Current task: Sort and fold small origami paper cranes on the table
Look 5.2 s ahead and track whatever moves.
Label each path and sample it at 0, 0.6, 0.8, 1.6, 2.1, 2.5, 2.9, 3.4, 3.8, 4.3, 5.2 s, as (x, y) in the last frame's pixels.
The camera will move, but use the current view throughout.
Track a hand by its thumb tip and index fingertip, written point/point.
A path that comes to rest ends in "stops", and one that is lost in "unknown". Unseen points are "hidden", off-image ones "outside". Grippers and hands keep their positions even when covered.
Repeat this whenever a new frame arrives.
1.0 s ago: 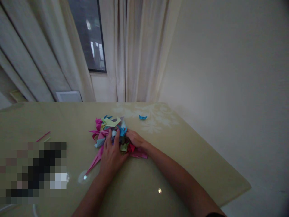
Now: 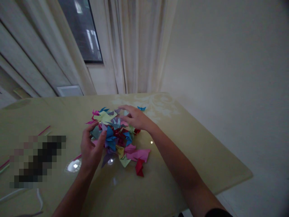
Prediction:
pile of colorful origami: (112, 131) (113, 131) (111, 127) (115, 128) (111, 129) (111, 134) (113, 127) (110, 127) (109, 127) (109, 131) (107, 127)
pink paper airplane: (139, 155) (139, 155) (139, 155) (139, 155) (139, 155) (139, 155) (126, 170) (130, 130) (102, 123) stops
red paper boat: hidden hidden hidden hidden hidden hidden (146, 144) (146, 144) (146, 144) (148, 142) (152, 129)
left hand: (107, 132)/(100, 123) (134, 152)/(137, 153) (121, 141)/(120, 134) (106, 131)/(98, 125) (121, 136)/(109, 119) (103, 129)/(97, 121) (123, 148)/(124, 132) (110, 133)/(110, 124) (114, 141)/(119, 133) (146, 175)/(144, 181) (125, 132)/(125, 134)
right hand: (120, 117)/(117, 108) (129, 114)/(130, 114) (131, 112)/(133, 108) (132, 112)/(131, 115) (111, 119)/(107, 117) (120, 136)/(126, 133) (136, 177)/(134, 170) (146, 131)/(143, 129) (126, 116)/(129, 114) (147, 147)/(146, 142) (151, 129)/(152, 130)

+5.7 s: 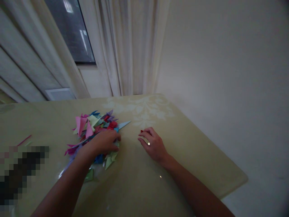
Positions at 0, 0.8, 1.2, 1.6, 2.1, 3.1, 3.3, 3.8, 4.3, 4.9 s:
red paper boat: (142, 132) (145, 132) (148, 133) (150, 133) (151, 152) (151, 152) (151, 152) (151, 152) (151, 152) (146, 151)
pale green paper crane: hidden (135, 137) (144, 128) (152, 122) (147, 127) (144, 129) stops
blue paper boat: hidden hidden hidden hidden hidden (141, 133) (149, 122) (155, 119) (154, 120) (150, 127)
light blue paper airplane: (122, 125) (122, 125) (122, 125) (122, 125) (122, 125) (122, 125) (122, 125) (126, 134) (121, 134) (115, 133)
left hand: (115, 147)/(119, 144) (135, 131)/(133, 132) (141, 130)/(139, 134) (144, 143)/(150, 139) (123, 134)/(124, 132) (139, 129)/(140, 128) (125, 127)/(127, 125) (121, 134)/(124, 135) (130, 135)/(134, 137) (140, 147)/(143, 152)
right hand: (139, 138)/(138, 136) (135, 139)/(136, 140) (141, 132)/(142, 130) (151, 123)/(152, 126) (148, 128)/(148, 129) (144, 132)/(143, 132) (154, 123)/(154, 124) (158, 122)/(159, 122) (158, 123)/(158, 123) (155, 130)/(154, 128)

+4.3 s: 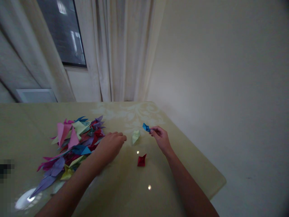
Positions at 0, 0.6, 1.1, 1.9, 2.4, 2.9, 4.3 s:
red paper boat: (142, 160) (137, 160) (129, 154) (130, 166) stops
blue paper boat: (146, 128) (142, 135) (144, 147) (144, 153) stops
light blue paper airplane: (112, 142) (106, 142) (106, 142) (120, 127) (143, 147) (133, 188) (133, 188)
light blue paper crane: (99, 152) (99, 152) (99, 152) (99, 152) (99, 152) (99, 152) (150, 133)
red paper boat: (96, 167) (96, 167) (96, 167) (96, 167) (96, 167) (96, 167) (99, 150)
left hand: (121, 143)/(125, 145) (131, 156)/(134, 162) (124, 147)/(127, 146) (118, 127)/(119, 123) (138, 149)/(138, 146) (124, 172)/(125, 168) (95, 153)/(100, 146)
right hand: (150, 130)/(150, 130) (147, 137)/(146, 136) (148, 147)/(148, 146) (146, 135)/(146, 134) (141, 147)/(142, 143) (144, 141)/(143, 135) (147, 133)/(148, 133)

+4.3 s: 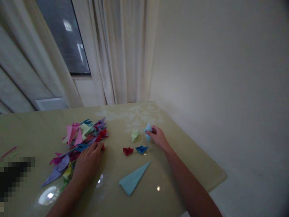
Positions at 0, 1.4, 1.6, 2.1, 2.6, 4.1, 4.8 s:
red paper boat: (102, 148) (127, 152) stops
red paper boat: hidden hidden hidden (122, 154) (131, 158) stops
green paper boat: hidden hidden hidden (87, 155) hidden (100, 149) (115, 152)
left hand: (99, 151)/(103, 145) (96, 154)/(97, 156) (105, 148)/(105, 148) (119, 152)/(121, 151) (103, 155)/(104, 157) (101, 147)/(101, 140) (122, 153)/(120, 149)
right hand: (145, 131)/(147, 131) (128, 158)/(127, 156) (130, 153)/(127, 151) (123, 154)/(123, 152) (136, 156)/(135, 156) (136, 143)/(135, 144) (124, 157)/(123, 154)

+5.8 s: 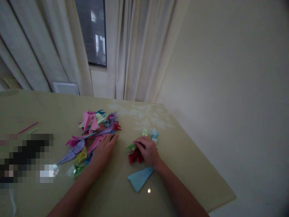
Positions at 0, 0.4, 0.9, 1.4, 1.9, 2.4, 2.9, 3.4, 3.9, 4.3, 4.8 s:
green paper boat: (131, 146) (120, 150) (121, 150) (123, 150) (123, 150) (123, 150) (123, 150) (131, 154) (133, 157) stops
blue paper crane: (110, 133) (113, 131) (137, 145) (160, 141) (164, 150) (163, 138) stops
magenta paper boat: (108, 144) (108, 144) (108, 144) (110, 142) (112, 140) (117, 139) (134, 144) (134, 137) (132, 146) stops
red paper crane: (116, 127) (116, 127) (116, 127) (116, 127) (116, 127) (116, 127) (116, 127) (116, 127) (116, 126) (135, 133) (164, 126)
left hand: (109, 144)/(119, 136) (112, 134)/(114, 131) (128, 151)/(135, 149) (113, 142)/(110, 137) (111, 143)/(111, 139) (114, 138)/(116, 136) (129, 146)/(130, 144) (131, 151)/(133, 152) (114, 136)/(117, 131) (130, 146)/(133, 139) (103, 150)/(103, 147)
right hand: (135, 142)/(132, 143) (127, 149)/(124, 148) (136, 147)/(134, 144) (159, 139)/(159, 139) (163, 150)/(161, 148) (164, 137)/(162, 135) (137, 150)/(136, 145) (138, 139)/(137, 139) (137, 145)/(135, 146) (140, 142)/(139, 136) (170, 126)/(166, 128)

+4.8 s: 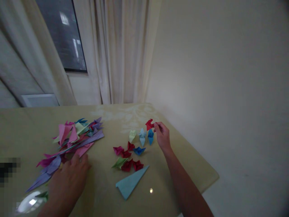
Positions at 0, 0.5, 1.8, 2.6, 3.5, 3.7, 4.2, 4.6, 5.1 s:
red paper crane: (149, 124) (160, 133) (158, 135) stops
blue paper boat: hidden hidden (140, 139) (152, 152) stops
purple paper airplane: (93, 137) (93, 137) (93, 137) (98, 137) (144, 173) (126, 166) (128, 176) (134, 180) (128, 187)
left hand: (86, 162)/(87, 158) (96, 154)/(101, 154) (86, 147)/(87, 139) (90, 143)/(91, 140) (131, 176)/(139, 170) (130, 172)/(131, 171) (129, 179)/(128, 174) (126, 186)/(128, 181) (74, 155)/(76, 149)
right hand: (155, 123)/(152, 126) (162, 129)/(162, 130) (144, 139)/(143, 141) (157, 154)/(155, 149) (152, 175)/(148, 162) (146, 181)/(144, 162) (146, 173)/(144, 173) (143, 168)/(142, 164) (142, 178)/(143, 178)

